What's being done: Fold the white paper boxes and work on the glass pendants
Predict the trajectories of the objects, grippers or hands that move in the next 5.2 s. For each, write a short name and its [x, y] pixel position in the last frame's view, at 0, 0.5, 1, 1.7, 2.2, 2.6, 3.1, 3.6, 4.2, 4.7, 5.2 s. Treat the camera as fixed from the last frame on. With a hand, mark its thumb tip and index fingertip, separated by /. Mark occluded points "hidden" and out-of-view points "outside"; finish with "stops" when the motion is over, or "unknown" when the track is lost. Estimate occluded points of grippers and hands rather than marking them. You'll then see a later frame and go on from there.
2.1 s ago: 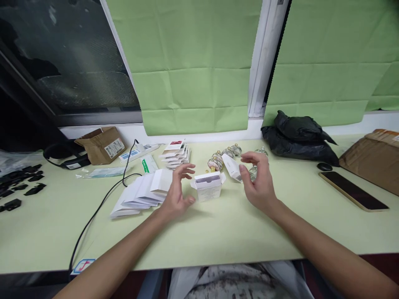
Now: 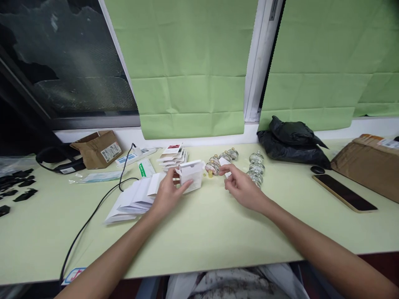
white paper box: [191, 175] [187, 174] [188, 173] [187, 173] [187, 174] [182, 173] [180, 175] [180, 176] [180, 176] [181, 173] [180, 173]
white paper box: [226, 165] [226, 165] [230, 172] [231, 172] [228, 161] [198, 175] [191, 179] [194, 176] [197, 179] stops
left hand: [192, 180]/[183, 173] [190, 179]/[180, 171] [190, 179]/[180, 168] [191, 179]/[181, 169] [191, 178]/[181, 169] [187, 180]/[177, 169] [184, 191]/[180, 172] unknown
right hand: [229, 182]/[221, 172] [224, 176]/[219, 168] [230, 174]/[224, 160] [220, 166]/[229, 159] [222, 157]/[232, 145] [195, 189]/[207, 155] [187, 192]/[200, 161] [187, 191]/[203, 160] [189, 196]/[209, 162] [192, 198]/[209, 166] [194, 199]/[207, 168]

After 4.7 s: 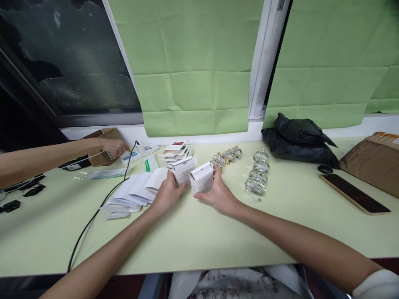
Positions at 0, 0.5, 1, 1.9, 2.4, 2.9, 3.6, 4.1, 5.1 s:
white paper box: [202, 179] [201, 180] [198, 181] [200, 182] [194, 185] [186, 185] stops
round glass bottle with pink label: [217, 163] [217, 163] [217, 163] [217, 163] [217, 163] [214, 164] [216, 166] [223, 173] [213, 189]
left hand: [189, 181]/[180, 175] [186, 179]/[180, 179] [189, 180]/[182, 175] [179, 197]/[161, 183] [200, 212]/[196, 215] [216, 214]/[210, 217] [212, 203]/[208, 196] [207, 202]/[200, 202] [206, 194]/[205, 186]
right hand: [195, 196]/[212, 164] [197, 197]/[210, 166] [196, 198]/[209, 166] [199, 197]/[205, 177] [203, 196]/[203, 179] [216, 165]/[219, 161] [219, 167]/[221, 167] [226, 175]/[227, 172] [208, 169]/[206, 166]

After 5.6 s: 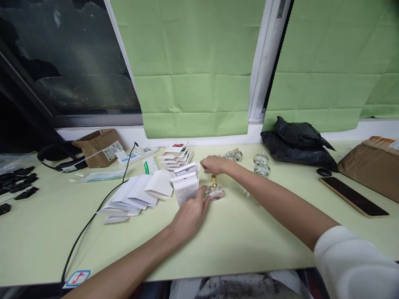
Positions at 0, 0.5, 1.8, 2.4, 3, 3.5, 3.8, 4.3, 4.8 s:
tiny gold spray cap: [211, 176] [215, 181] [215, 182] [215, 181] [216, 183] stops
right hand: [209, 172]/[207, 171] [219, 183]/[214, 185] [216, 183]/[217, 186] [218, 185]/[214, 183] [220, 183]/[219, 187] [222, 184]/[220, 187] [221, 184]/[219, 184] [223, 185]/[219, 187] [224, 188]/[217, 189]

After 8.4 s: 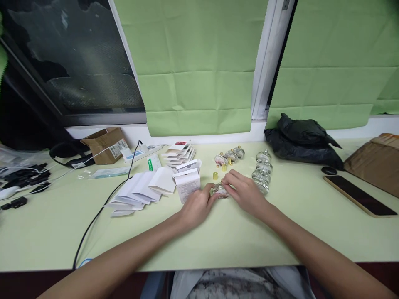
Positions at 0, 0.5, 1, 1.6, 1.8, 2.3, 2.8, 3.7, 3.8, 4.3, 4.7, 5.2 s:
left hand: [218, 193]/[215, 190] [221, 191]/[219, 185] [222, 191]/[219, 185] [221, 190]/[218, 186] [221, 190]/[218, 185] [220, 190]/[218, 186] [221, 190]/[218, 185] [220, 190]/[218, 187] [221, 190]/[218, 187] [222, 191]/[218, 187] [228, 197]/[219, 191] [225, 193]/[219, 195]
right hand: [227, 184]/[226, 188] [228, 182]/[228, 187] [229, 182]/[229, 187] [229, 182]/[228, 187] [229, 181]/[229, 187] [229, 182]/[229, 187] [229, 182]/[229, 187] [227, 180]/[226, 179] [227, 180]/[224, 178] [226, 178]/[224, 181] stops

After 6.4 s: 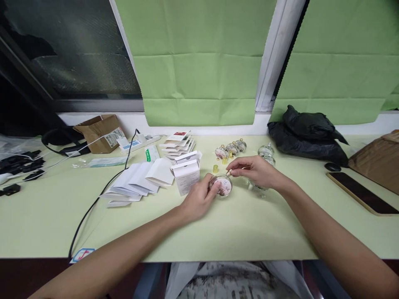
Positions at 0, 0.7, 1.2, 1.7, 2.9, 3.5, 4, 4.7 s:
left hand: [219, 182]/[216, 188] [218, 179]/[217, 185] [223, 183]/[219, 181] [222, 184]/[219, 182] [222, 183]/[217, 179] [222, 180]/[218, 176] [222, 181]/[216, 174] [223, 185]/[217, 178]
right hand: [233, 173]/[227, 171] [235, 174]/[231, 170] [235, 177]/[232, 175] [233, 178]/[231, 176] [229, 173]/[235, 177] [230, 170]/[234, 173] [229, 170]/[230, 166] [229, 173]/[227, 174]

